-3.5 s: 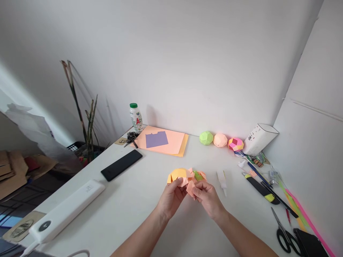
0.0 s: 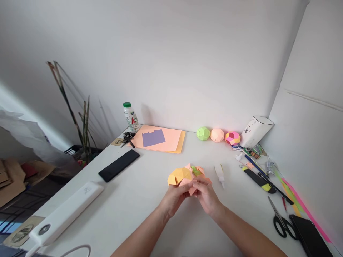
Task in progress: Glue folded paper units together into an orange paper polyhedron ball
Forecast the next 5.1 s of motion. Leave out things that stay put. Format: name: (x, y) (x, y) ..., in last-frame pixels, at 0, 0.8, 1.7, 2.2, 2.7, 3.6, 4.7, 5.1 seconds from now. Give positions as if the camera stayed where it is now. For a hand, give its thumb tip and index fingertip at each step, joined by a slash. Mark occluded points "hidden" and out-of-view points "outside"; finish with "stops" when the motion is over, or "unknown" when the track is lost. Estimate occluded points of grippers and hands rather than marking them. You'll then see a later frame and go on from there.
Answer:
small white glue bottle: (220, 173) (220, 173) (220, 173) (220, 173) (220, 175) (206, 178) (207, 181) (207, 182)
left hand: (191, 183)/(193, 175) (189, 180)/(194, 181) (190, 180)/(193, 187) (190, 183)/(195, 183) (188, 185)/(190, 185) (189, 187)/(193, 181) stops
right hand: (192, 182)/(194, 188) (193, 180)/(197, 193) (192, 181)/(191, 189) (198, 174)/(194, 185) (215, 166)/(218, 169) (204, 185)/(203, 174) (204, 190)/(207, 176) (203, 191)/(207, 177)

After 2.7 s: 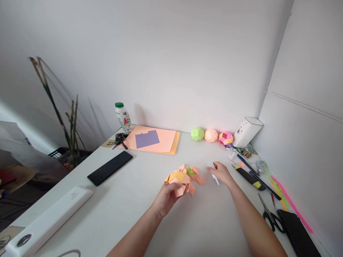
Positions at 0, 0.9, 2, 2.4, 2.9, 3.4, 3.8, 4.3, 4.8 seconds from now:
small white glue bottle: (213, 175) (198, 178) (200, 180) (199, 181) (199, 181) (199, 179) (199, 180) (200, 174) (201, 178)
left hand: (182, 186)/(184, 185) (183, 187)/(187, 182) (184, 188)/(189, 181) (184, 188)/(189, 180) (184, 188)/(188, 182) (184, 188)/(189, 180) (184, 188)/(188, 182) (183, 187)/(187, 181) (184, 190)/(189, 184)
right hand: (208, 166)/(212, 168) (197, 185)/(197, 174) (197, 189)/(200, 176) (196, 191)/(200, 177) (196, 190)/(199, 177) (197, 189)/(200, 175) (197, 187)/(200, 174) (203, 170)/(201, 170) (198, 184)/(201, 172)

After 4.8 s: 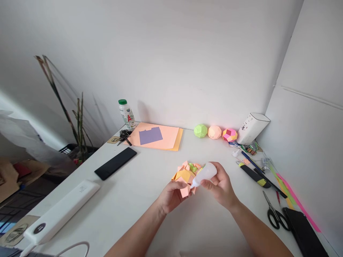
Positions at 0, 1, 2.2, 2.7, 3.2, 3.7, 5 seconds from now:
small white glue bottle: (205, 174) (212, 171) (215, 169) (215, 169) (215, 174) (213, 165) (206, 175)
left hand: (187, 186)/(192, 180) (180, 182)/(184, 175) (178, 175)/(181, 170) (182, 176)/(185, 172) (178, 174)/(176, 174) (180, 175)/(182, 171) (186, 180)/(189, 177)
right hand: (202, 180)/(205, 169) (211, 160)/(210, 166) (196, 179)/(195, 179) (193, 178)/(192, 182) (226, 176)/(213, 169) (211, 166)/(210, 161) (205, 180)/(207, 173)

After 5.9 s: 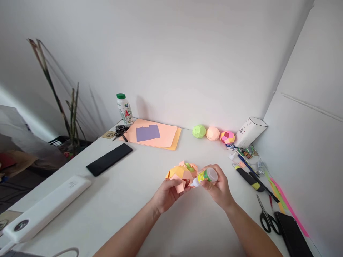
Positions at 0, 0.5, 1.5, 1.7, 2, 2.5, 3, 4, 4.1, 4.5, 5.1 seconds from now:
small white glue bottle: (205, 177) (206, 176) (208, 174) (212, 170) (217, 171) (217, 180) (218, 180) (222, 179) stops
left hand: (183, 180)/(187, 176) (182, 180)/(186, 177) (182, 180)/(185, 176) (181, 180)/(184, 174) (179, 180)/(184, 172) (175, 183)/(181, 171) (175, 184)/(181, 170) (176, 180)/(179, 169) (176, 179)/(179, 171) (173, 176)/(176, 172) (176, 181)/(181, 179)
right hand: (201, 180)/(205, 175) (202, 179)/(205, 173) (204, 175)/(205, 171) (210, 166)/(210, 168) (214, 159)/(213, 164) (210, 169)/(215, 169) (210, 168)/(216, 170) (192, 187)/(191, 188) (193, 184)/(191, 188) (198, 176)/(190, 169) (206, 172)/(204, 181)

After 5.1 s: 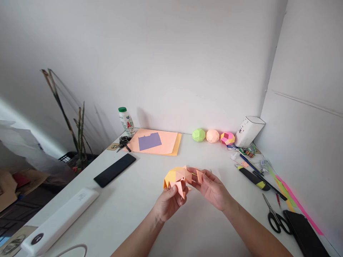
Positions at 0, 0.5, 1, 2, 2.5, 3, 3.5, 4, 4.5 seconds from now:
unfinished orange paper polyhedron ball: (181, 178) (182, 178) (183, 177) (186, 186) stops
left hand: (177, 184)/(182, 183) (181, 184)/(174, 199) (184, 188)/(182, 196) (181, 176)/(189, 179) (179, 175)/(189, 182) (179, 175)/(192, 183) stops
right hand: (204, 173)/(203, 182) (205, 173)/(201, 177) (206, 171)/(202, 175) (199, 180)/(189, 176) (199, 182)/(197, 186) (190, 189)/(189, 193) stops

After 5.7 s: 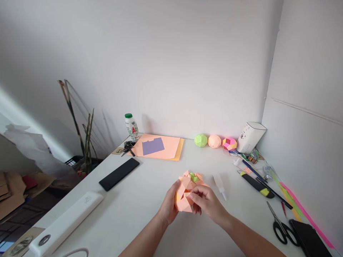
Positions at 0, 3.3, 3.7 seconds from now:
left hand: (181, 179)/(200, 188) (183, 183)/(186, 188) (185, 186)/(184, 180)
right hand: (190, 193)/(192, 201) (192, 186)/(194, 185) (193, 189)/(195, 185)

